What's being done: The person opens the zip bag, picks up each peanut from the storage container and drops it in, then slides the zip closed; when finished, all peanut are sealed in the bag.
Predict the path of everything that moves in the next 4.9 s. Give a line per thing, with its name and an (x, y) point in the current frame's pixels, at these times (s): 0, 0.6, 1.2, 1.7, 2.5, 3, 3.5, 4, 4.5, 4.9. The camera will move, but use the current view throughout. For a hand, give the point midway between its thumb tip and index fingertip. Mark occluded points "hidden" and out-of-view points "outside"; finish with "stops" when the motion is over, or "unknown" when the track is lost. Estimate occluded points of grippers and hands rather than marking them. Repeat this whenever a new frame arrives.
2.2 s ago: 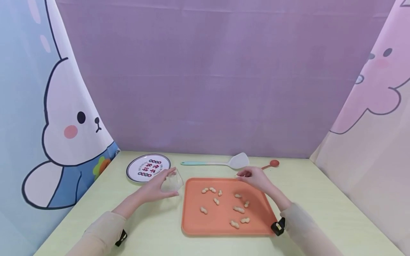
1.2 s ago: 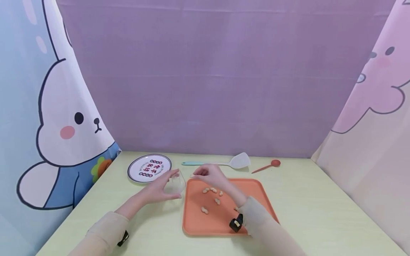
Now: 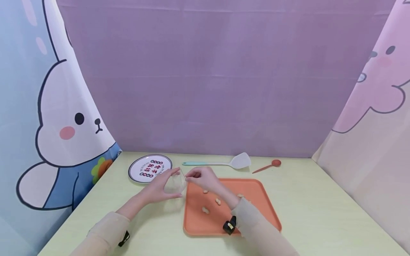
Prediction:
peanut in shell: (248, 204) (248, 204) (248, 204) (248, 204) (247, 204) (247, 204) (248, 202) (236, 185) (212, 178) (192, 178)
right hand: (184, 179) (212, 175) (235, 187) (246, 199) (247, 204) (246, 203) (248, 202) (237, 187) (210, 178) (191, 179)

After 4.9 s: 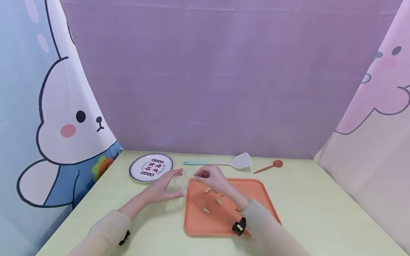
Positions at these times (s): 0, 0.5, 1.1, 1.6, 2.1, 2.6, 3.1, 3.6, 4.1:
peanut in shell: (193, 178) (186, 180) (184, 182) hidden hidden hidden hidden hidden hidden
right hand: (192, 178) (185, 179) (183, 181) (187, 172) (202, 172) (222, 179) (236, 190) (241, 206) (243, 211)

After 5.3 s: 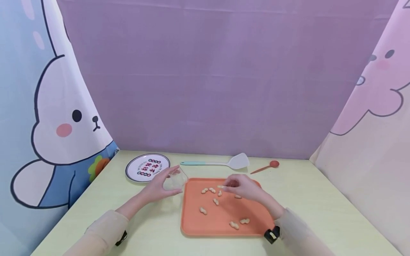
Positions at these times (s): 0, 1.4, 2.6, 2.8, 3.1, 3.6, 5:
peanut in shell: (222, 187) (188, 178) hidden hidden hidden hidden hidden
peanut in shell: (244, 221) (244, 221) (244, 221) (244, 221) (244, 221) (245, 221) (244, 209)
right hand: (221, 190) (186, 177) (229, 190) (233, 197) (240, 208) (245, 222) (245, 212)

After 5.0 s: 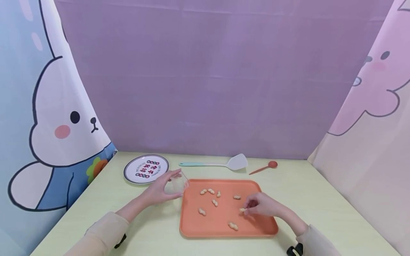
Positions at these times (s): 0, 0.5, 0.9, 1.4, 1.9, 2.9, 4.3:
peanut in shell: (243, 210) (223, 189) (202, 180) (185, 180) (182, 183) hidden hidden
right hand: (244, 213) (222, 192) (202, 181) (185, 181) (183, 181) (221, 193) (235, 220)

